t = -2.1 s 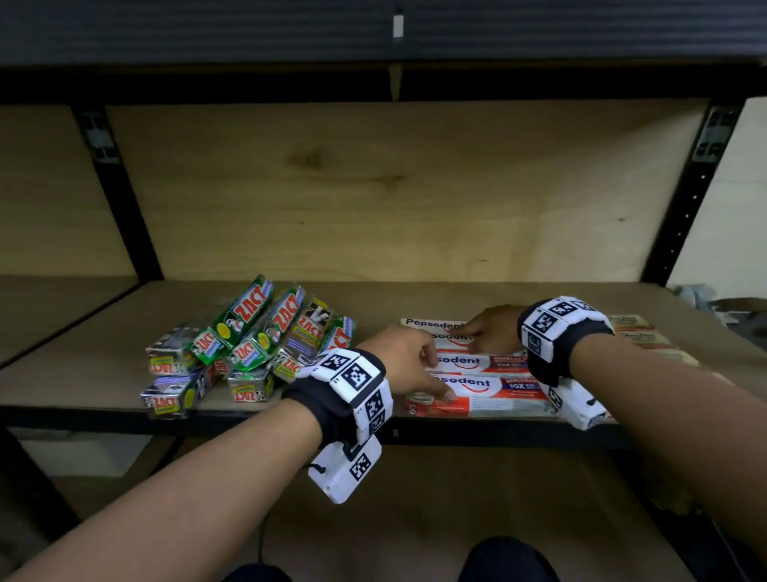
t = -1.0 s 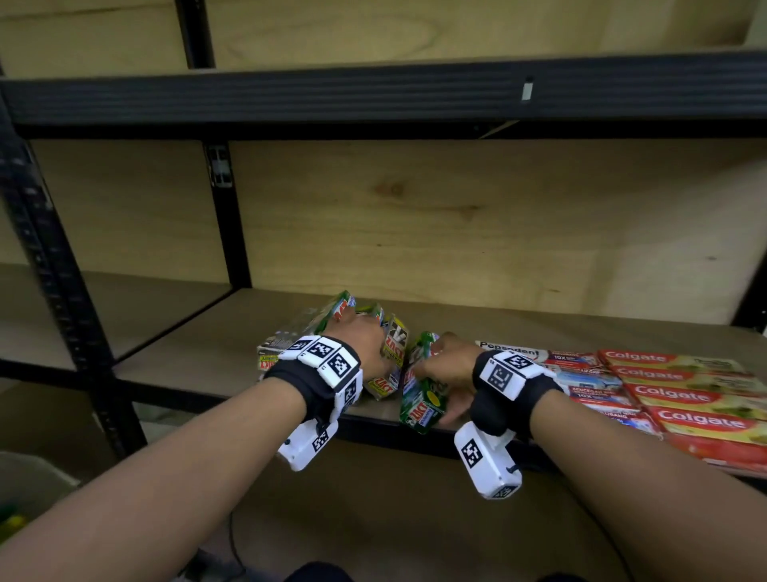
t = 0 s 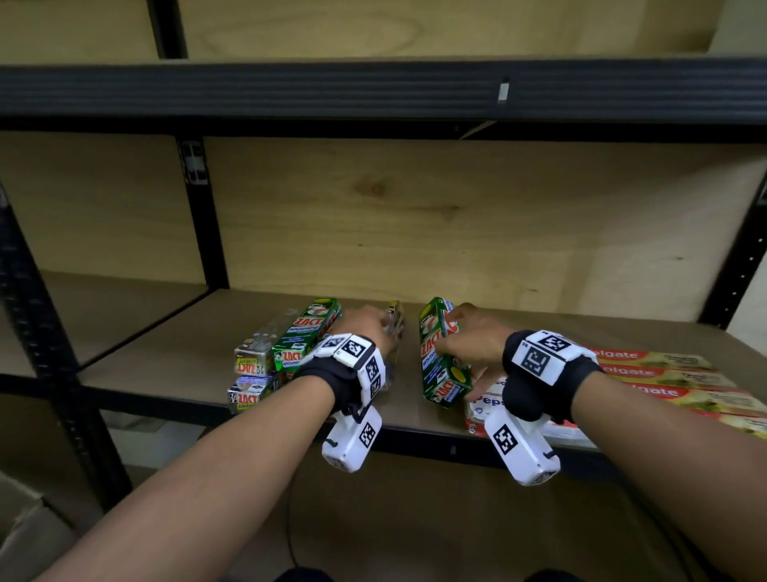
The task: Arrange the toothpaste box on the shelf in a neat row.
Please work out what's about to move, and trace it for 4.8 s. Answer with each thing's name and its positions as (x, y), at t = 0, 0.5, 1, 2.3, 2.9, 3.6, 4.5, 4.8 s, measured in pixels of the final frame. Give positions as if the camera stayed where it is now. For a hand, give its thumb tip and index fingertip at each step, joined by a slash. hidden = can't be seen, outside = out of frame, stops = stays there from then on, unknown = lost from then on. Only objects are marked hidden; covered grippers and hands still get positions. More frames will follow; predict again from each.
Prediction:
green Zact toothpaste box: (441, 352) (340, 314) (236, 321) (214, 371) stops
green Zact toothpaste box: (306, 334) (306, 334) (306, 334) (306, 334) (304, 332) (312, 335) (377, 374) (363, 383)
green Zact toothpaste box: (353, 324) (353, 324) (353, 324) (353, 324) (323, 346) (411, 384) (414, 384) (406, 375)
yellow and black Zact toothpaste box: (391, 326) (293, 283) (206, 328) hidden hidden hidden (206, 357) (206, 357)
left hand: (389, 338)/(389, 323) (297, 279)/(299, 257) (207, 318)/(215, 301) (263, 332)/(257, 324) (315, 343)/(297, 338) (326, 347)/(294, 342) (387, 376)/(366, 379) (340, 345)/(336, 358)
right hand: (435, 347)/(448, 319) (343, 313)/(360, 287) (246, 316)/(270, 298) (298, 309)/(281, 308) (308, 350)/(334, 349) (409, 394)/(424, 375) (406, 389)/(423, 369) (403, 381)/(413, 369)

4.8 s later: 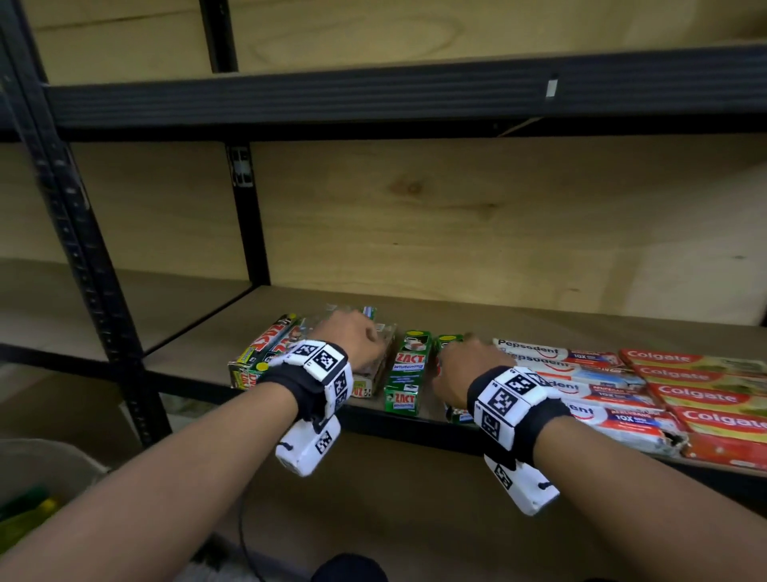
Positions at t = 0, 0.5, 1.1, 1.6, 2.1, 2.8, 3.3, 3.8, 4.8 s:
green Zact toothpaste box: (451, 366) (416, 367) (416, 367) (416, 367) (416, 367) (416, 367) (463, 365) (449, 361) (440, 372)
yellow and black Zact toothpaste box: (373, 364) (372, 359) (372, 355) (392, 320) (314, 329) (308, 322) (303, 318) stops
left hand: (379, 339)/(375, 351) (323, 327)/(326, 323) (336, 328)/(332, 329) (346, 325)/(342, 322) (261, 317)/(249, 311) (354, 311)/(351, 299) (423, 356)/(422, 351) (391, 382)/(414, 361) (386, 386)/(419, 359)

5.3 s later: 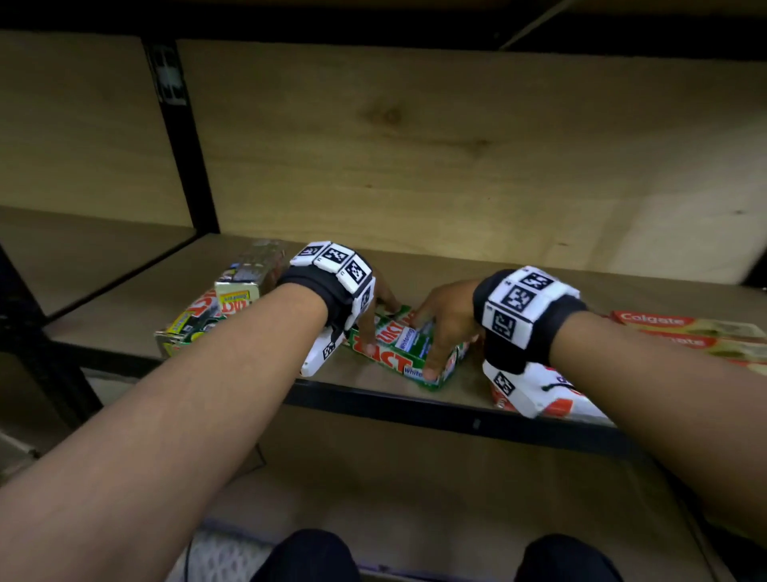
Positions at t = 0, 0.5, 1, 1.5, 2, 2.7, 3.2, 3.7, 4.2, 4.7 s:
green Zact toothpaste box: (393, 350) (419, 333) (430, 326) (432, 324) (434, 322) (404, 328) stops
green Zact toothpaste box: (422, 332) (417, 305) (426, 298) (427, 296) (429, 295) (421, 296) (415, 297) stops
green Zact toothpaste box: (303, 307) (303, 307) (303, 307) (303, 307) (303, 307) (303, 307) (296, 307) (324, 352) (390, 372) (407, 360)
left hand: (371, 331)/(381, 312) (378, 325)/(370, 309) (403, 331)/(401, 296) (401, 326)/(401, 287) (397, 323)/(402, 288) (284, 276)/(289, 260) (269, 285)/(272, 257) (282, 290)/(277, 274) (348, 350)/(365, 325) (371, 361)/(381, 321)
right hand: (429, 377)/(422, 341) (450, 346)/(413, 313) (465, 335)/(432, 299) (462, 331)/(431, 292) (455, 333)/(428, 288) (359, 310)/(356, 292) (290, 353)/(289, 324) (339, 369)/(336, 366) (458, 353)/(415, 354) (448, 368)/(423, 342)

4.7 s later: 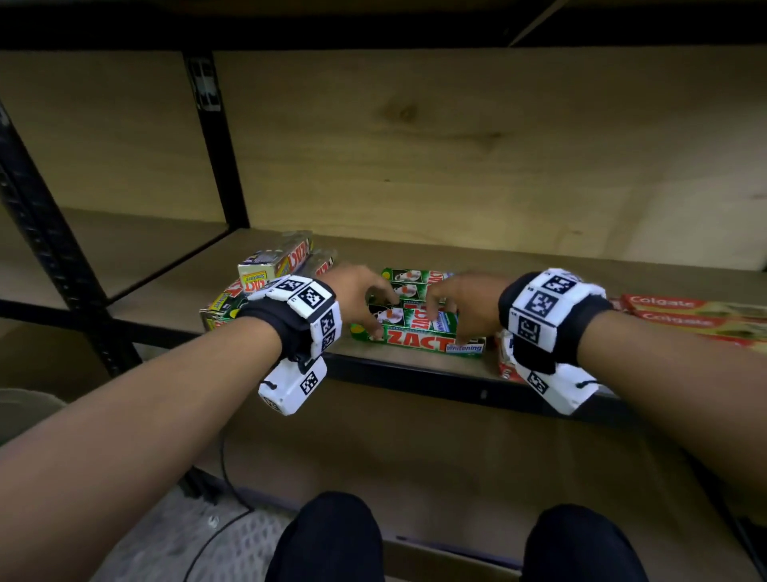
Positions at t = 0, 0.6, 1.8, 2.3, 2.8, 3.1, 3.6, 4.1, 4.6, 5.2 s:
green Zact toothpaste box: (230, 308) (230, 308) (239, 317) (236, 312) (212, 302) (169, 260) (174, 198) (248, 220) (366, 243) (419, 263)
green Zact toothpaste box: (418, 332) (427, 323) hidden hidden hidden hidden hidden (427, 316) stops
left hand: (387, 336)/(396, 302) (395, 328)/(399, 300) (248, 322)/(245, 296) (251, 333)/(248, 302) (199, 291)/(204, 278) (145, 244)/(150, 233) (90, 201)/(111, 203) (160, 209)/(196, 231) (303, 234)/(301, 234) (399, 292)/(394, 273)
right hand: (457, 343)/(434, 320) (451, 331)/(434, 300) (223, 283)/(232, 266) (235, 289)/(238, 263) (219, 280)/(238, 252) (221, 277)/(240, 254) (258, 229)/(258, 146) (313, 233)/(307, 203) (422, 234)/(425, 235) (465, 232)/(468, 198)

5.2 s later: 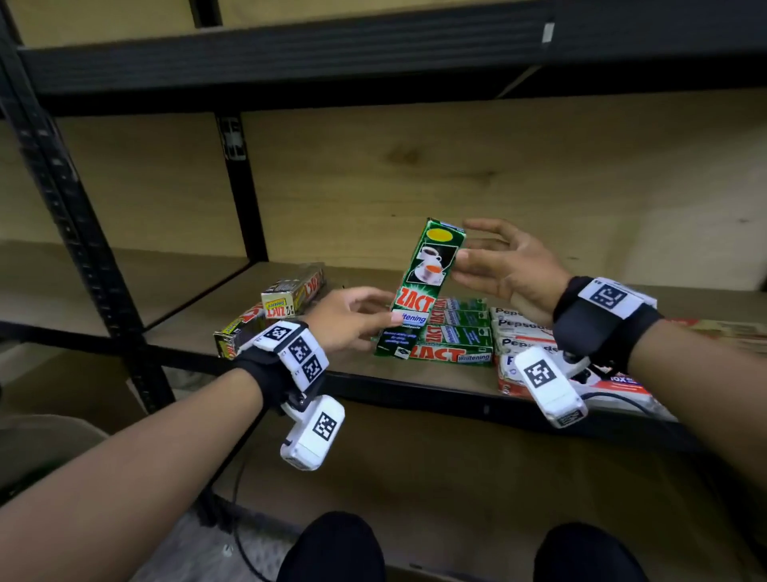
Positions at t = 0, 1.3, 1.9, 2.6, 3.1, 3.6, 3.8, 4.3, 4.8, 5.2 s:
green Zact toothpaste box: (421, 288) (424, 362) (428, 366) (436, 366) stops
left hand: (403, 314)/(399, 298) (385, 368)/(381, 319) (389, 371)/(402, 338) (403, 370)/(412, 336) (403, 364)/(409, 338) (400, 359)/(395, 315) (417, 325)/(384, 306) (410, 319)/(384, 309) (292, 260)/(293, 264) (243, 311)/(239, 303)
right hand: (459, 260)/(462, 231) (458, 384)/(443, 335) (438, 316)/(437, 299) (441, 329)/(443, 308) (436, 318)/(441, 311) (445, 321)/(438, 308) (461, 304)/(447, 300) (477, 295)/(454, 304) (363, 273)/(353, 275) (267, 270)/(271, 265)

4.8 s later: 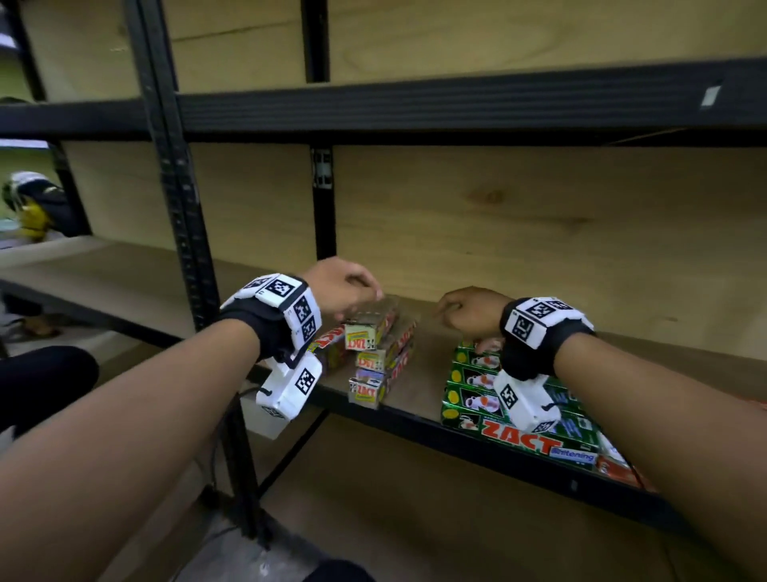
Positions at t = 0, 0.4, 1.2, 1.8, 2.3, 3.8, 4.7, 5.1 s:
yellow and black Zact toothpaste box: (328, 343) (328, 343) (311, 337) (264, 329) (256, 333) (255, 324) stops
yellow and black Zact toothpaste box: (372, 323) (367, 331) (364, 329) (292, 354) (283, 364) (295, 321) stops
yellow and black Zact toothpaste box: (385, 347) (385, 347) (385, 347) (385, 347) (385, 347) (413, 334) (396, 327) (396, 334)
left hand: (382, 295)/(382, 300) (324, 338)/(320, 328) (305, 348)/(316, 328) (264, 345)/(269, 328) (264, 331)/(265, 335) (359, 375)/(376, 357) (343, 394)/(369, 364) (326, 373)/(358, 354)
right hand: (449, 316)/(436, 315) (356, 303)/(357, 296) (335, 311)/(341, 308) (270, 334)/(274, 330) (266, 346)/(280, 342) (417, 332)/(400, 327) (394, 334)/(400, 332) (402, 348)/(428, 327)

